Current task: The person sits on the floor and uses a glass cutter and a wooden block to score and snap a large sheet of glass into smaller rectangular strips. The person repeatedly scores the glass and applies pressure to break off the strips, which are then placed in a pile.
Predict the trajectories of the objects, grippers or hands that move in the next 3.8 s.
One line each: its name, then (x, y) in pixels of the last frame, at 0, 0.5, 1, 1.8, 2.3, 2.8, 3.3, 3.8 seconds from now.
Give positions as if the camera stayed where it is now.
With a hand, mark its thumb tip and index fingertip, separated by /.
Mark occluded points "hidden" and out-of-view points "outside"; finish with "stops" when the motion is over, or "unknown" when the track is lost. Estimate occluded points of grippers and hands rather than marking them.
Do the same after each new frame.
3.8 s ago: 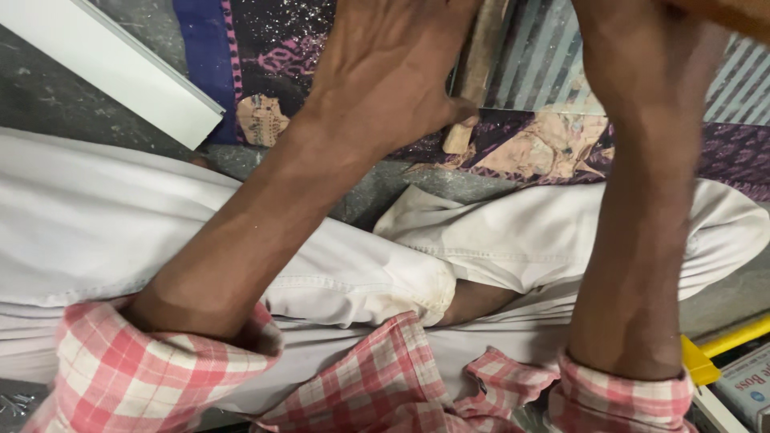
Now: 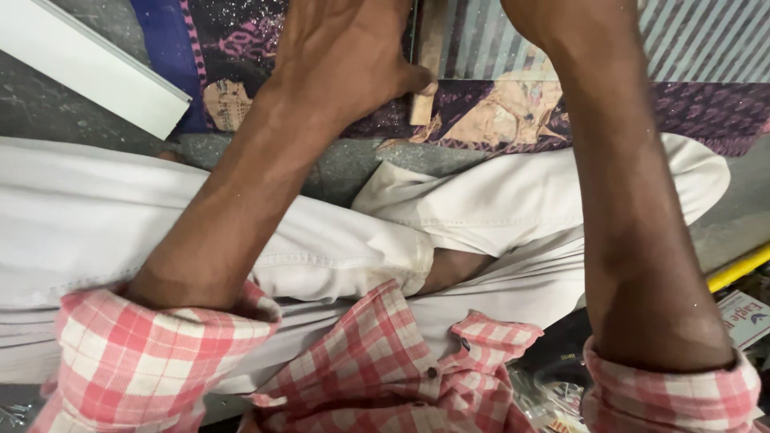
yellow-handled glass cutter: hidden hidden (456, 130) (475, 177) (437, 174) (450, 145) stops
narrow wooden block: (431, 36) hidden hidden outside outside outside stops
large striped glass sheet: (668, 30) (668, 30) (668, 30) (668, 30) outside outside outside outside

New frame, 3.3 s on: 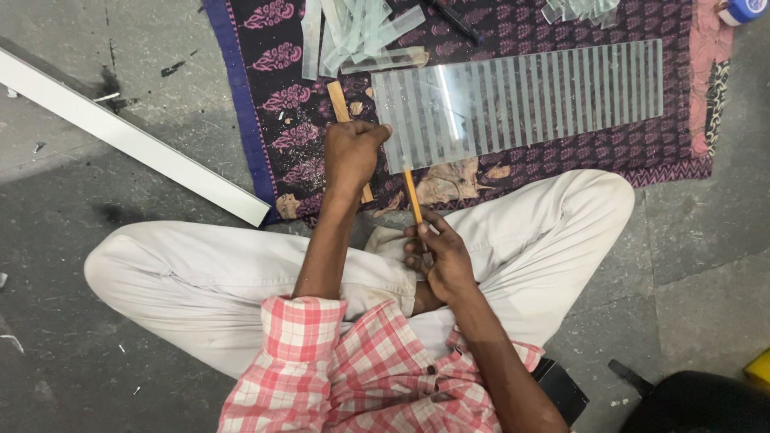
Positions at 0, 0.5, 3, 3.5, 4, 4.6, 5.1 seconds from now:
yellow-handled glass cutter: (416, 213) (415, 212) hidden hidden hidden (519, 218) (500, 205)
narrow wooden block: (350, 142) (350, 142) (350, 142) (350, 142) (350, 142) (350, 142) (363, 156)
large striped glass sheet: (521, 102) (521, 103) (531, 111) (537, 115) (546, 113) stops
long narrow glass strip: hidden hidden hidden hidden (370, 110) (370, 75) outside
left hand: (387, 127)/(385, 137) (387, 129)/(384, 135) (384, 128)/(377, 137) (384, 130)/(380, 134) (354, 112)/(354, 117) (363, 77)/(354, 81) (367, 144)/(342, 147)

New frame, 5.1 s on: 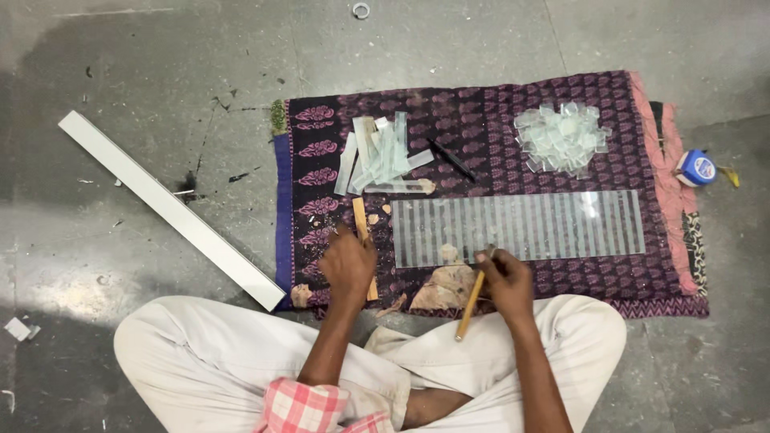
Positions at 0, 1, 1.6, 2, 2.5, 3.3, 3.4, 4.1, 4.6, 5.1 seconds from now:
yellow-handled glass cutter: (474, 295) (467, 297) (494, 294) (501, 313) (443, 351) (482, 309) (476, 305) (471, 307) (444, 244) (429, 222)
narrow wooden block: (365, 248) (397, 245) (399, 233) (393, 221) (391, 233) (396, 239) (397, 239) (397, 240) (396, 235) (393, 234)
left hand: (368, 238)/(348, 239) (385, 253)/(374, 226) (398, 270)/(395, 204) (397, 263)/(391, 204) (391, 255)/(367, 200) (403, 284)/(390, 216) (404, 284)/(391, 216) (402, 282)/(391, 210) (401, 277)/(389, 213) (388, 256)/(388, 214)
right hand: (481, 255)/(481, 259) (471, 265)/(474, 275) (494, 252)/(487, 243) (496, 299)/(502, 265) (438, 340)/(429, 311) (489, 308)/(478, 304) (488, 307)/(475, 302) (470, 303)/(459, 293) (418, 230)/(423, 223) (401, 211)/(405, 204)

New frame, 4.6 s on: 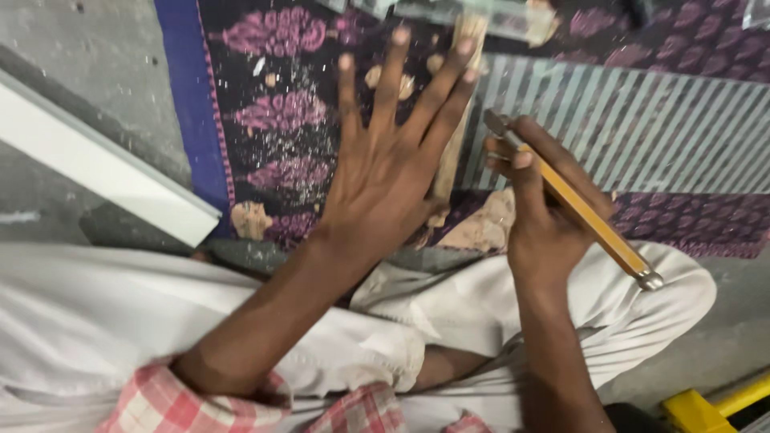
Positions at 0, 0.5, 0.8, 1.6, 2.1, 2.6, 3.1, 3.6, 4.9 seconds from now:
yellow-handled glass cutter: (574, 201) (559, 137) (550, 139) (528, 156) (564, 108) (527, 182) (485, 249) (502, 259) (459, 215)
narrow wooden block: (456, 124) (450, 113) (456, 108) (451, 111) (456, 106) (459, 112) (461, 114) (469, 131) (509, 134)
large striped glass sheet: (644, 129) (644, 129) (644, 129) (644, 129) (644, 129) (644, 129) (644, 129) (644, 129) (653, 102)
left hand: (441, 203)/(463, 74) (425, 157)/(456, 70) (429, 156)/(461, 70) (432, 176)/(461, 79) (425, 182)/(463, 77) (427, 164)/(464, 73) (443, 200)/(469, 67) (418, 179)/(445, 70) (470, 116)/(455, 114)
right hand: (524, 147)/(530, 120) (498, 81)/(504, 57) (495, 83)/(500, 58) (479, 84)/(485, 60) (487, 65)/(488, 56) (477, 139)/(482, 120) (457, 196)/(464, 183) (469, 221)/(469, 213) (465, 254)/(451, 227)

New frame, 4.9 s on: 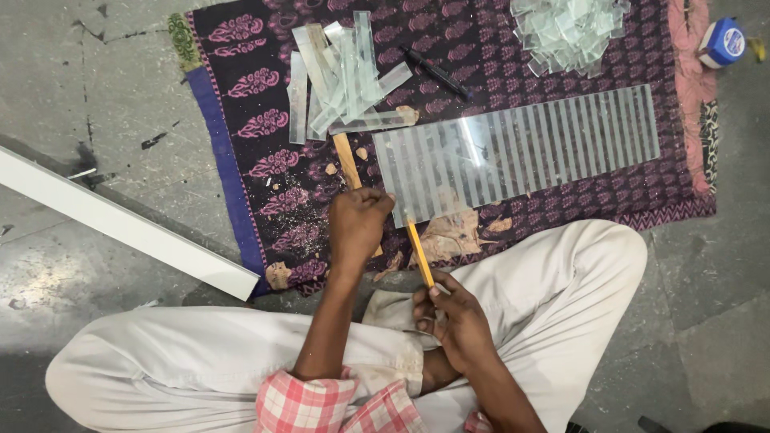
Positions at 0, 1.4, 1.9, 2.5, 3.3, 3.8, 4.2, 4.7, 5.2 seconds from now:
yellow-handled glass cutter: (423, 265) (397, 268) (394, 271) (395, 268) (397, 270) (389, 254) (396, 224) (385, 222) (382, 224)
pointed glass shard: hidden (365, 172) (345, 140) (294, 160) (269, 174) stops
left hand: (389, 199)/(387, 201) (358, 176)/(359, 177) (337, 138)/(335, 141) (286, 162)/(284, 162) (367, 152)/(356, 154) (373, 138)/(370, 150) (377, 136)/(376, 143) (377, 140)/(376, 148) (378, 140)/(376, 150)
right hand: (434, 291)/(424, 275) (418, 298)/(401, 285) (416, 301)/(399, 288) (415, 299)/(398, 286) (415, 298)/(399, 288) (403, 281)/(388, 269) (398, 253)/(387, 234) (391, 254)/(379, 233) (387, 255)/(376, 235)

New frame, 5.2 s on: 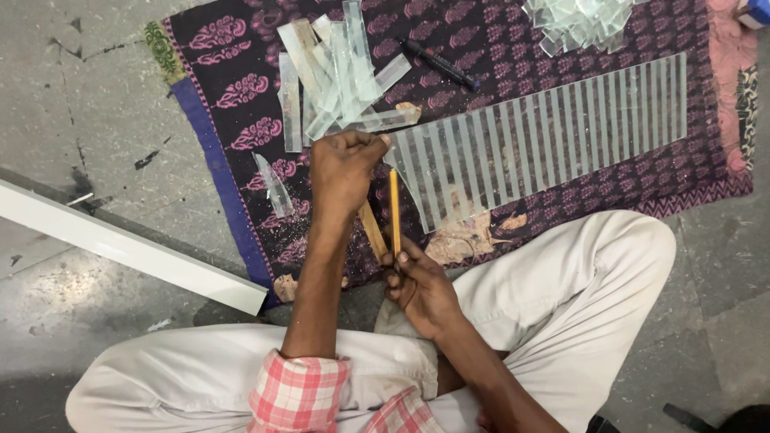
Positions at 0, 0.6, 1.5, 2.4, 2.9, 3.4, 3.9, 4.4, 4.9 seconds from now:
yellow-handled glass cutter: (396, 223) (394, 220) (403, 239) (430, 222) (424, 220) (436, 222) stops
left hand: (385, 137)/(385, 147) (385, 138)/(385, 147) (295, 139)/(285, 145) (355, 158)/(333, 169) (356, 155)/(332, 167) (360, 157)/(339, 172) (361, 159)/(340, 168) stops
right hand: (403, 256)/(391, 233) (401, 255)/(391, 234) (411, 275)/(401, 256) (435, 260)/(435, 229) (436, 260)/(437, 229) (447, 262)/(446, 231) (448, 266)/(446, 234) stops

